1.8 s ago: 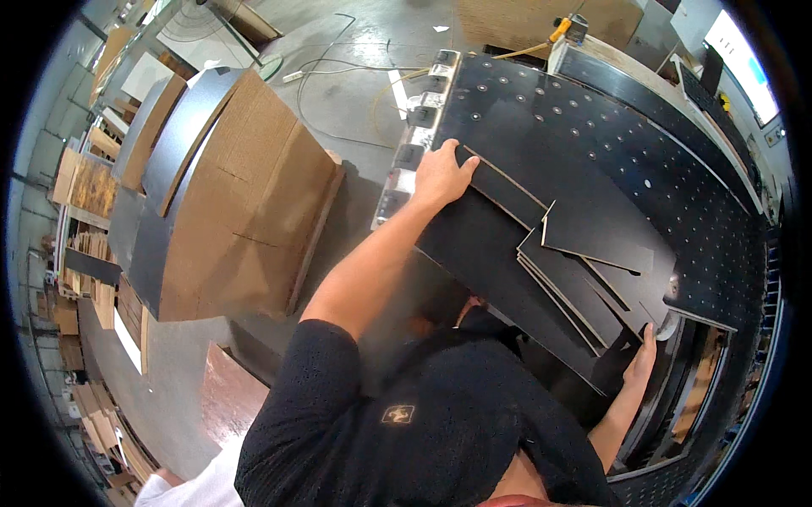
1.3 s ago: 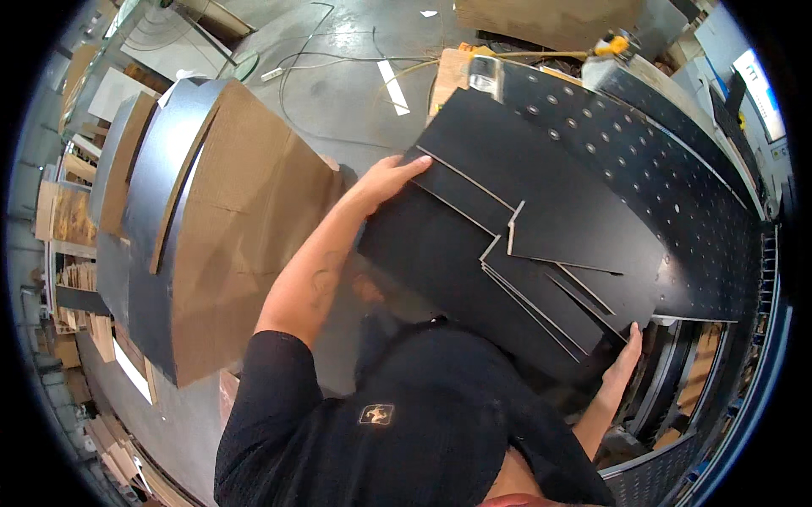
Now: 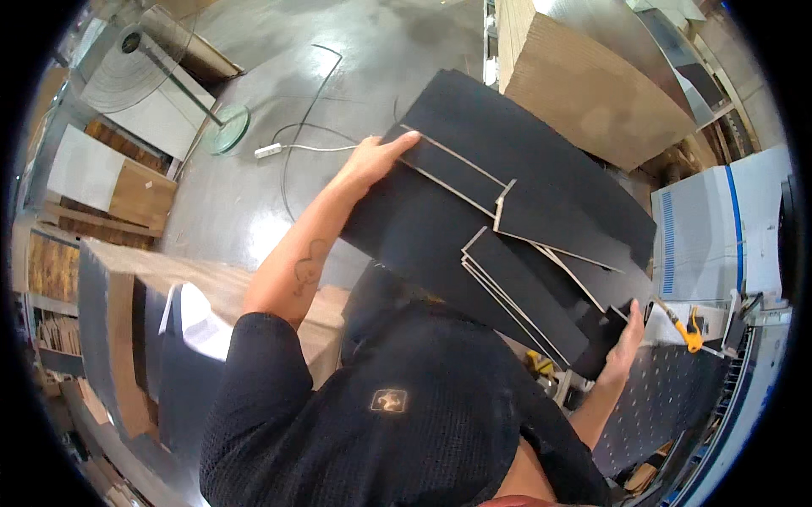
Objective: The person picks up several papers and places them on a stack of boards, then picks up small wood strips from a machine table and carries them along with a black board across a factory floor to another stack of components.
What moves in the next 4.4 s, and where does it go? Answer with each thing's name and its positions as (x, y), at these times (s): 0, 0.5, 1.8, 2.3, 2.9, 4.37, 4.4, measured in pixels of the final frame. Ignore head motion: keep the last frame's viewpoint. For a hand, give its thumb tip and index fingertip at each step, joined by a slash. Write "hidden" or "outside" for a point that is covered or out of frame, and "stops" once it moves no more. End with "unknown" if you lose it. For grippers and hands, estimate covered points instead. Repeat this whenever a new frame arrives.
stack of black boards and strips: (501, 218) (379, 73) outside outside outside (153, 17) (152, 18)
left hand: (415, 140)/(400, 159) (296, 59)/(292, 78) (236, 8)/(236, 16) (212, 9)/(213, 20) (188, 9)/(190, 17) (140, 32)/(142, 36) (139, 33)/(141, 37)
right hand: (637, 304)/(631, 300) (516, 98)/(521, 109) outside outside outside (168, 0)/(170, 2) (167, 1)/(168, 2)

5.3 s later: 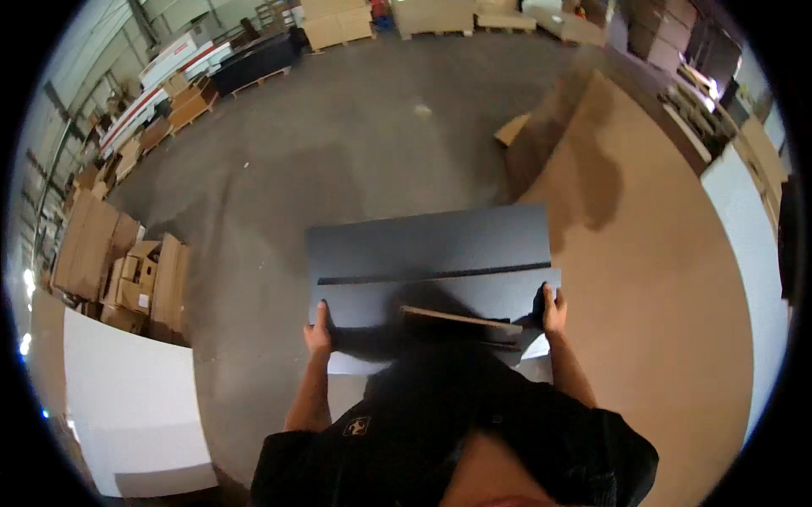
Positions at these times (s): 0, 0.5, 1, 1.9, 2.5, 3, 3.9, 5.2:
stack of black boards and strips: (434, 285) (440, 134) (450, 73) (484, 36) (500, 24) (509, 14) (501, 4) outside
left hand: (324, 300)/(317, 315) (366, 125)/(367, 141) (394, 68)/(387, 84) (449, 27)/(443, 35) (475, 15)/(468, 22) (486, 7)/(481, 13) outside/(478, 5) outside
right hand: (549, 286)/(550, 293) (521, 147)/(525, 161) (512, 80)/(516, 92) (521, 43)/(525, 53) (531, 30)/(534, 37) (536, 19)/(540, 25) (523, 6)/(525, 10) outside

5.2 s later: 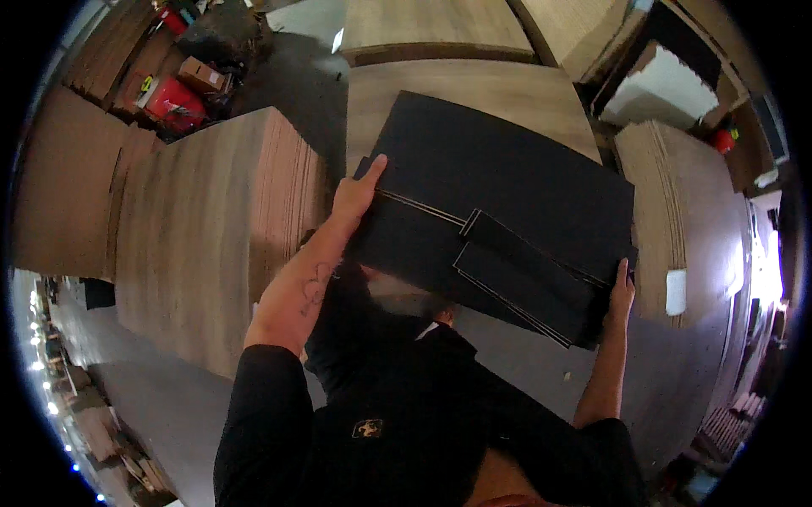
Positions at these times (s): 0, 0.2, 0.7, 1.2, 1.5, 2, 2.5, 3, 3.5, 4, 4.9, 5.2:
stack of black boards and strips: (492, 218) (469, 182) (389, 35) outside outside (287, 21) (285, 2) outside outside outside outside outside
left hand: (386, 158)/(363, 184) (370, 130)/(356, 156) (279, 22)/(267, 59) outside/(261, 22) outside/(257, 18) (235, 32)/(233, 51) (238, 13)/(237, 25) outside outside outside outside outside
right hand: (624, 260)/(618, 270) (614, 229)/(610, 242) (559, 59)/(569, 92) outside outside outside/(368, 5) outside outside outside outside outside outside

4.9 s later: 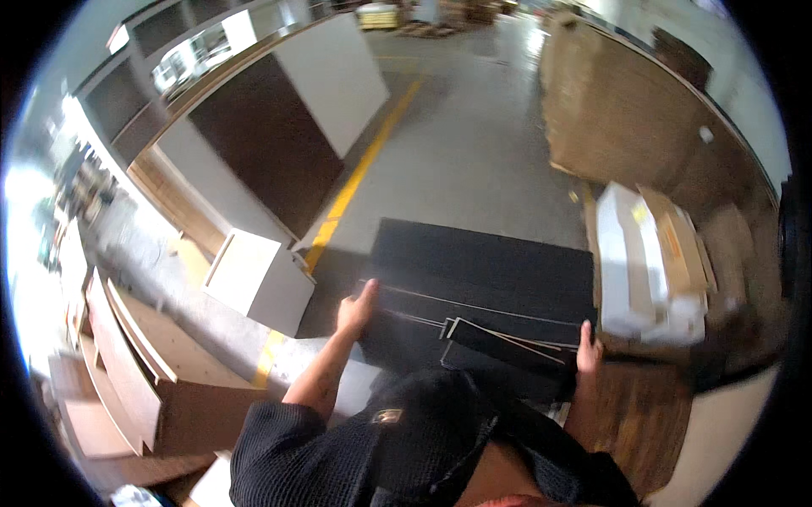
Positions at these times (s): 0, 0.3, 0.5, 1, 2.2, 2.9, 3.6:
stack of black boards and strips: (476, 308) (468, 198) (457, 151) (441, 90) (424, 34) (398, 22) (371, 16)
left hand: (372, 283)/(361, 303) (396, 181)/(386, 207) (396, 134)/(384, 158) (400, 81)/(390, 100) (398, 33)/(395, 42) (378, 20)/(375, 27) (354, 17)/(352, 24)
right hand: (585, 322)/(590, 334) (560, 210)/(564, 224) (540, 160)/(547, 175) (503, 88)/(510, 99) (456, 29)/(461, 35) (424, 17)/(428, 22) (392, 10)/(395, 14)

